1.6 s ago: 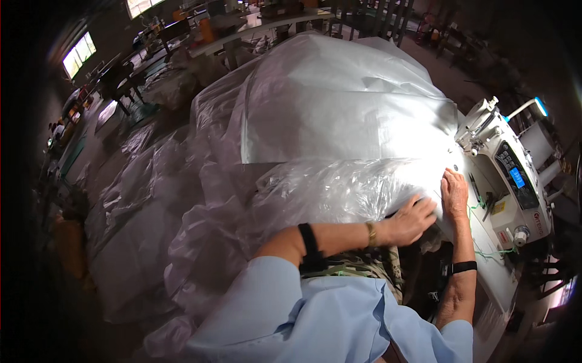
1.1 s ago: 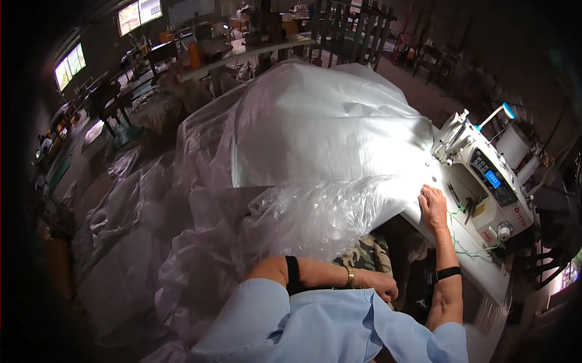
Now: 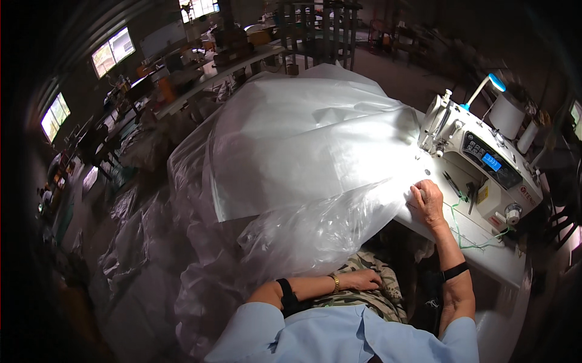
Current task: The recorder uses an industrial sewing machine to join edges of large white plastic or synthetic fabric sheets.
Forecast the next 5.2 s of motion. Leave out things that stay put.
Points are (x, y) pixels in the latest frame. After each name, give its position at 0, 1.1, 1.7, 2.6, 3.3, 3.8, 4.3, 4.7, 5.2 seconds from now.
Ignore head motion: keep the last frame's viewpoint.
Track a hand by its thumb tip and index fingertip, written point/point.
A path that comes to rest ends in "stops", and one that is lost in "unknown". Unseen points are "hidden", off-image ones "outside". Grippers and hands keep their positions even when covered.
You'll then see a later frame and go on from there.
left hand: (377, 289)/(379, 286) (362, 278)/(366, 274) (359, 280)/(364, 277) (362, 279)/(365, 276) (362, 279)/(366, 276) stops
right hand: (412, 189)/(416, 189) (507, 279)/(519, 254) (505, 281)/(517, 261) (506, 287)/(521, 265) (504, 291)/(520, 270) (505, 289)/(520, 268) (507, 292)/(523, 272) stops

